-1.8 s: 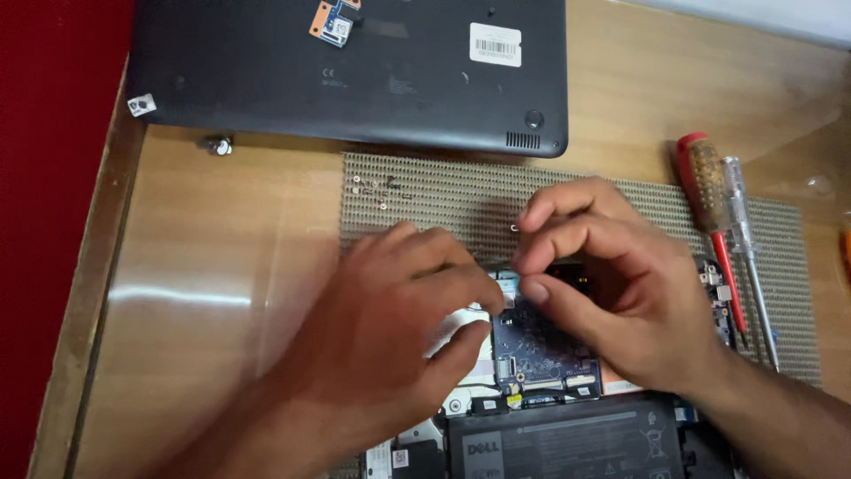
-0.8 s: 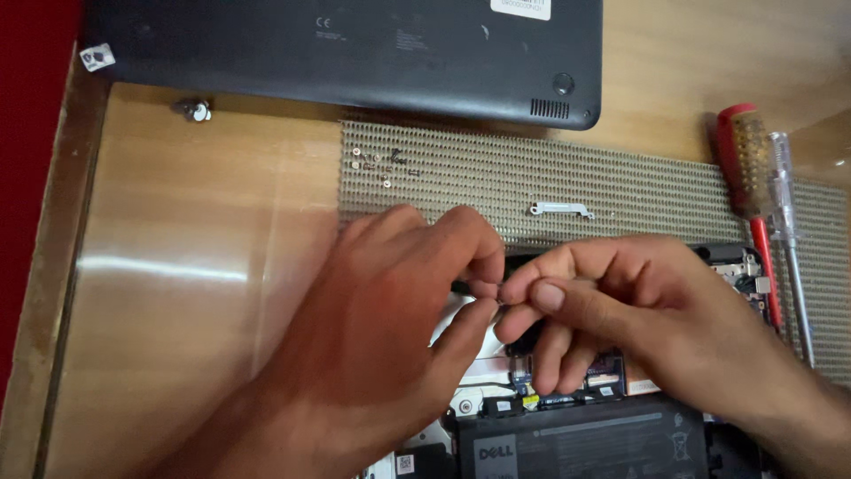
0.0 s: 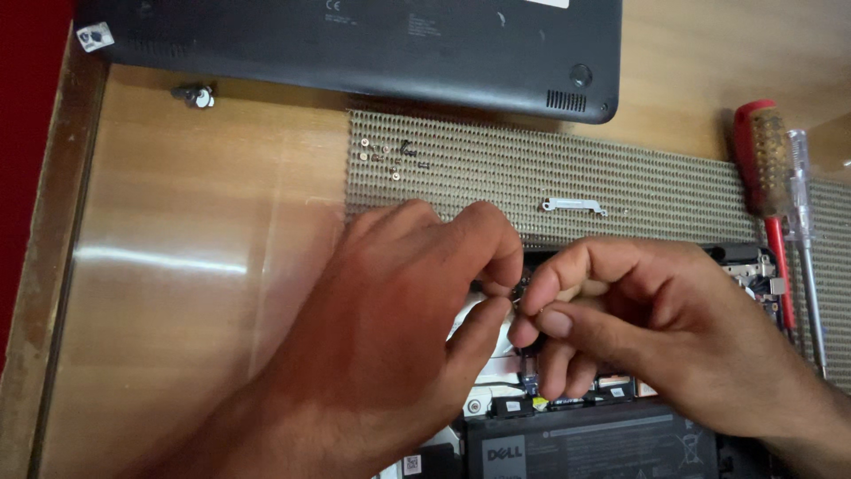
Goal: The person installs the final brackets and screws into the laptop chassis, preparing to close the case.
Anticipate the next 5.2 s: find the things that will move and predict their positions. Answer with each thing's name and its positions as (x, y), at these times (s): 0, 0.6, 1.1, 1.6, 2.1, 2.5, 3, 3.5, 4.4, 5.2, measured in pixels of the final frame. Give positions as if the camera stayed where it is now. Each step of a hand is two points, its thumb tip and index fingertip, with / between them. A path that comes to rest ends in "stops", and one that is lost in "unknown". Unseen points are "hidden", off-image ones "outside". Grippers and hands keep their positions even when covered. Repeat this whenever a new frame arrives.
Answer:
left hand: (494, 306)/(498, 297) (497, 304)/(500, 294) (493, 306)/(501, 292) (493, 307)/(492, 291) (498, 314)/(493, 291) (501, 319)/(493, 290) (506, 304)/(498, 293) (510, 293)/(497, 285) stops
right hand: (545, 317)/(521, 318) (544, 325)/(527, 326) (538, 324)/(537, 309) (527, 309)/(535, 292) (520, 321)/(530, 302) (523, 325)/(530, 303) (530, 314)/(532, 303) (532, 302)/(527, 291) stops

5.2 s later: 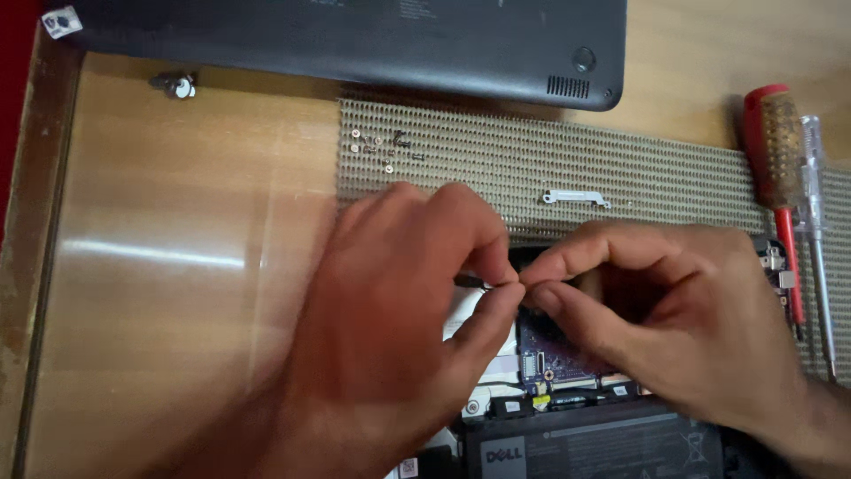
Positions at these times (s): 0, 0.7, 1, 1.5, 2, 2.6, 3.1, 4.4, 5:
thin black and white antenna wires: (487, 286) (480, 284) (477, 283) (494, 294) (491, 283) (509, 299) (513, 299) (492, 282) hidden
left hand: (509, 293)/(490, 278) (510, 275)/(487, 292) (516, 280)/(488, 283) (502, 300)/(498, 289) (502, 292)/(490, 263) (490, 281)/(490, 256) (492, 288)/(492, 264) (497, 282)/(493, 272) (501, 259)/(513, 286)
right hand: (533, 297)/(526, 285) (535, 301)/(522, 287) (535, 300)/(523, 286) (538, 299)/(528, 295) (543, 289)/(539, 289) (541, 292)/(533, 289) (537, 299)/(531, 295) (622, 211)/(608, 202) (582, 263)/(548, 256)

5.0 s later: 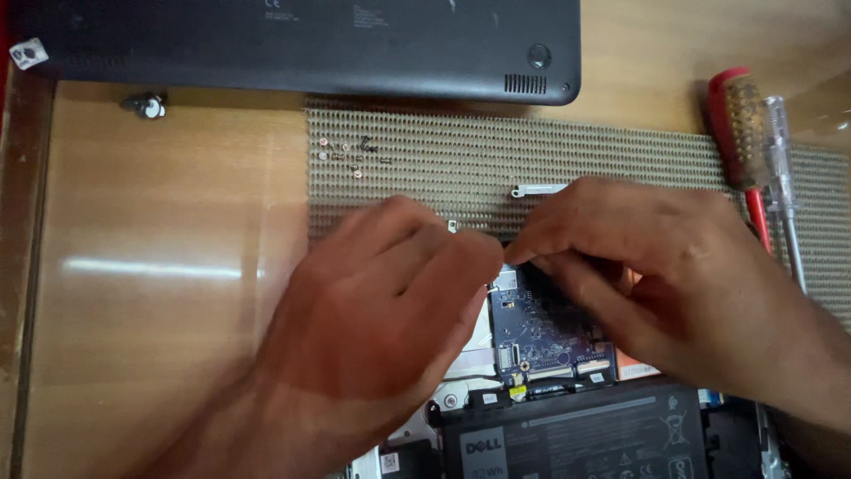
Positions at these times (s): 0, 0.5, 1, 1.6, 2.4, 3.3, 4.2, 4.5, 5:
small silver metal bracket: (452, 226) (452, 226) (452, 226) (452, 226) (452, 226) (452, 226) (452, 226) (454, 233) (486, 250)
thin black and white antenna wires: hidden hidden hidden hidden (468, 260) (454, 270) (460, 272) (461, 275) (480, 282)
left hand: (466, 258)/(474, 284) (457, 243)/(477, 304) (450, 241)/(476, 299) (447, 236)/(478, 293) (472, 280)/(470, 287) (472, 281)/(474, 299) (395, 198)/(428, 160) (453, 216)/(467, 224) (444, 226)/(464, 220)
right hand: (545, 257)/(511, 253) (549, 267)/(517, 265) (539, 276)/(523, 278) (528, 267)/(518, 264) (527, 285)/(502, 271) (537, 274)/(506, 263) (596, 307)/(492, 278) (585, 308)/(494, 282) (560, 285)/(508, 292)

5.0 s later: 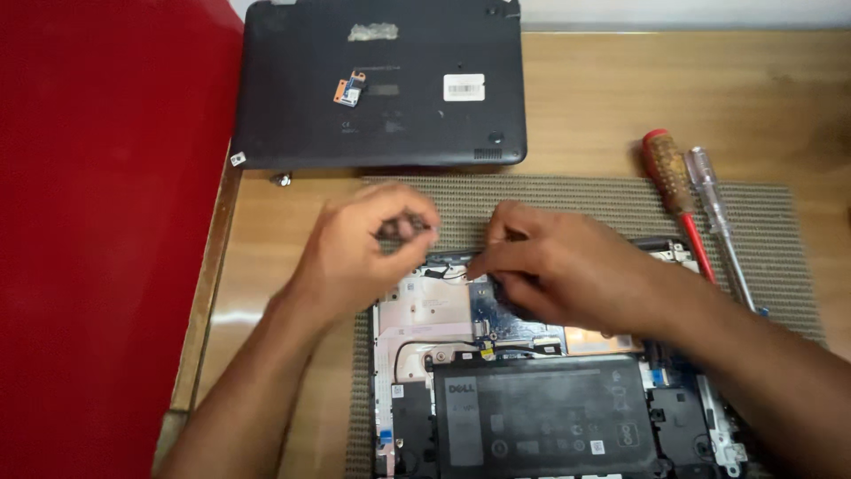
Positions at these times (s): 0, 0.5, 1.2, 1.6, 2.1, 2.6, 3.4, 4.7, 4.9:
small silver metal bracket: (450, 248) (454, 249) (463, 261) (471, 267) (468, 278) stops
left hand: (427, 236)/(436, 232) (452, 246)/(444, 255) (453, 254)/(449, 266) (438, 285)/(450, 275) (447, 280)/(445, 284) (432, 265)/(433, 294) (452, 278)/(448, 275) (442, 285)/(443, 273) (446, 287)/(444, 284)
right hand: (502, 273)/(469, 278) (487, 250)/(467, 224) (473, 269)/(471, 251) (485, 280)/(477, 257) (471, 288)/(466, 272) (467, 295)/(463, 273) (465, 291)/(460, 266) (477, 289)/(469, 283) (483, 288)/(472, 277)

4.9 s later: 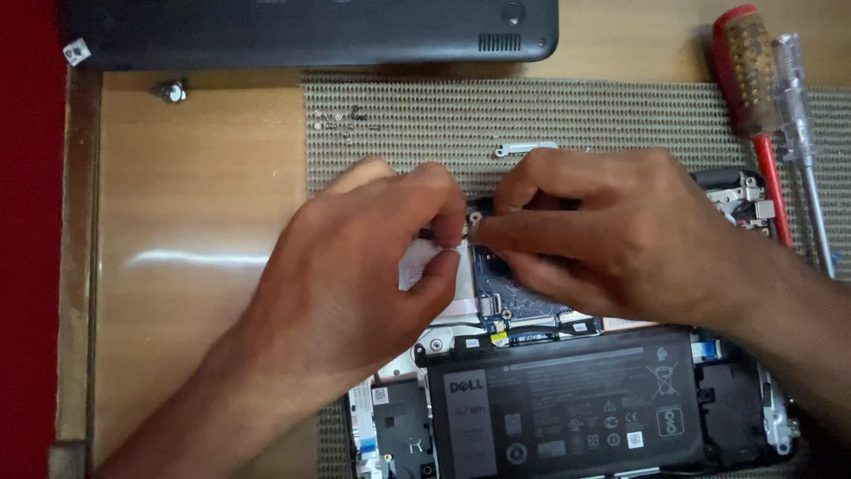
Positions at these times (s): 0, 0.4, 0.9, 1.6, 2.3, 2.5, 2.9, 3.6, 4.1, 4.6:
left hand: (442, 250)/(441, 250) (434, 240)/(446, 247) (426, 222)/(449, 246) (447, 233)/(449, 242) (442, 232)/(446, 245) (445, 239)/(446, 241) (439, 241)/(450, 237) (448, 244)/(449, 239) (429, 237)/(450, 253) (423, 237)/(444, 253)
right hand: (498, 250)/(480, 233) (501, 248)/(480, 238) (494, 249)/(485, 240) (490, 241)/(482, 228) (496, 243)/(484, 235) (491, 255)/(488, 245) (495, 263)/(486, 247) (493, 249)/(488, 243) (491, 229)/(484, 217) (472, 241)/(493, 230)

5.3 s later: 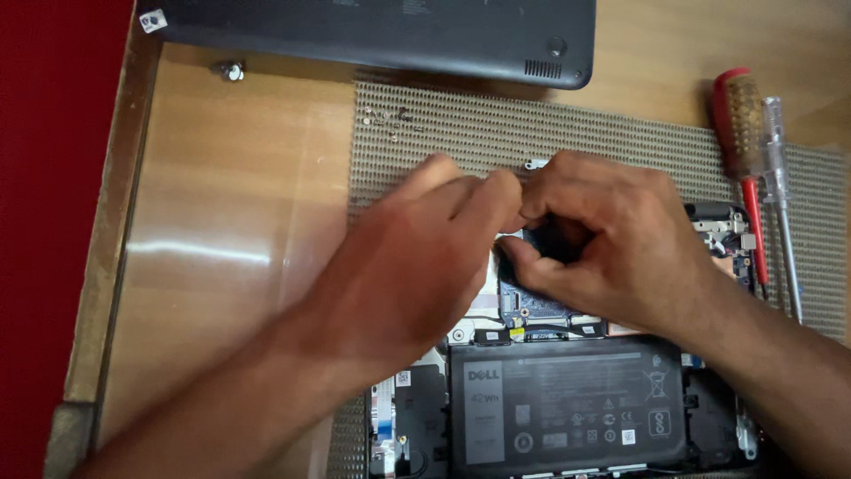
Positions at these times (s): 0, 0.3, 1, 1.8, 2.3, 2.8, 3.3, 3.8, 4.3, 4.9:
left hand: (467, 240)/(489, 232) (480, 242)/(491, 246) (488, 241)/(498, 242) (489, 226)/(483, 224) (476, 238)/(486, 222) (462, 224)/(469, 224) (471, 240)/(481, 223) (463, 237)/(492, 220) (466, 240)/(491, 217) (469, 235)/(496, 221)
right hand: (515, 235)/(526, 228) (510, 235)/(530, 235) (515, 235)/(535, 232) (506, 235)/(515, 230) (505, 241)/(500, 222) (495, 240)/(491, 230) (501, 245)/(501, 229) (525, 220)/(513, 214) (507, 228)/(512, 226) (514, 230)/(517, 217)

